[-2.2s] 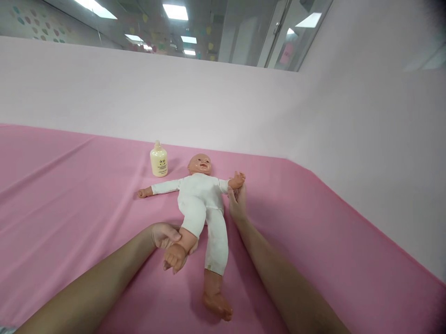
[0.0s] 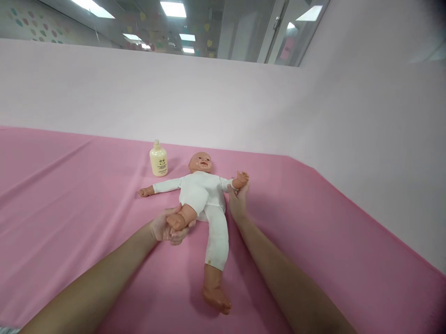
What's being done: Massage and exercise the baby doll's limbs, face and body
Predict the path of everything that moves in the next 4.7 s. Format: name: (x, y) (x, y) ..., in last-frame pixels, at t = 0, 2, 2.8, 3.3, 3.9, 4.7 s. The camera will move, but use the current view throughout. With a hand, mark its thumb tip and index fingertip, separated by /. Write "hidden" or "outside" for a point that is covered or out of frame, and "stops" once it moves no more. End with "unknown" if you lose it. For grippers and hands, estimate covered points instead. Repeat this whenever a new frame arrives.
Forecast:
left hand: (183, 204)/(188, 227) (178, 208)/(183, 228) (183, 230)/(188, 229) (169, 220)/(179, 237) (183, 201)/(187, 215) (167, 273)/(180, 266)
right hand: (229, 184)/(241, 174) (222, 188)/(230, 174) (237, 184)/(256, 177) (233, 184)/(254, 174) (217, 194)/(209, 184) (240, 183)/(255, 174)

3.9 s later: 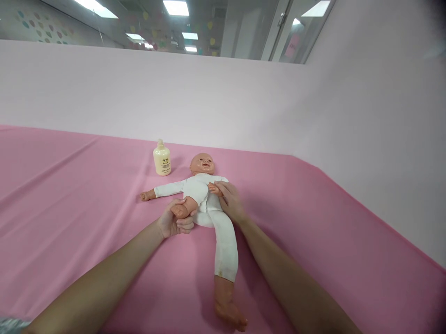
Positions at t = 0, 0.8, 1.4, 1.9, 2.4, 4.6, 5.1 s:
left hand: (187, 200)/(190, 214) (171, 271)/(185, 264) (185, 197)/(190, 213) (190, 204)/(196, 221) (184, 247)/(199, 252) (192, 226)/(191, 251) (190, 199)/(195, 218)
right hand: (220, 193)/(213, 183) (244, 183)/(259, 173) (224, 188)/(230, 173) (220, 190)/(224, 174) (241, 183)/(258, 175) (234, 183)/(245, 171) (217, 192)/(215, 183)

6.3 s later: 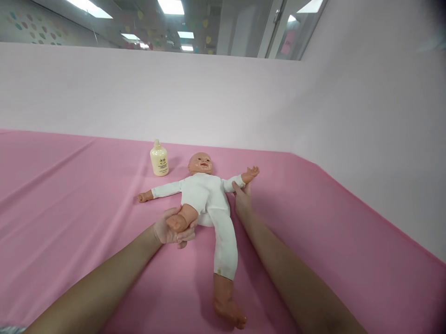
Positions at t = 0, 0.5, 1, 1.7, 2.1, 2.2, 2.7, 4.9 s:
left hand: (185, 205)/(189, 226) (184, 196)/(191, 213) (184, 196)/(192, 212) (184, 196)/(193, 212) (185, 196)/(199, 209) (185, 197)/(200, 209) (185, 197)/(202, 210) (174, 229)/(181, 251)
right hand: (233, 182)/(247, 169) (221, 193)/(214, 181) (222, 195)/(213, 183) (221, 195)/(212, 183) (221, 195)/(212, 183) (221, 195)/(212, 183) (221, 195)/(212, 183) (231, 182)/(246, 169)

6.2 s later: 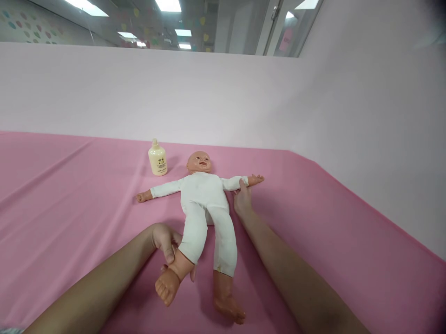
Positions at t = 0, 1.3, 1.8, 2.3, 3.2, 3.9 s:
left hand: (164, 270)/(182, 282) (174, 259)/(200, 264) (157, 274)/(185, 279) (162, 254)/(191, 272) (185, 198)/(191, 217) (188, 199)/(194, 217)
right hand: (240, 179)/(253, 172) (230, 181)/(236, 170) unknown

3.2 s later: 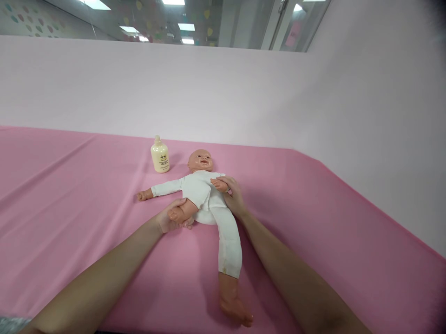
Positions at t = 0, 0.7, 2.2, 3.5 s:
left hand: (187, 196)/(193, 215) (190, 197)/(196, 215) (190, 201)/(187, 221) (195, 205)/(190, 225)

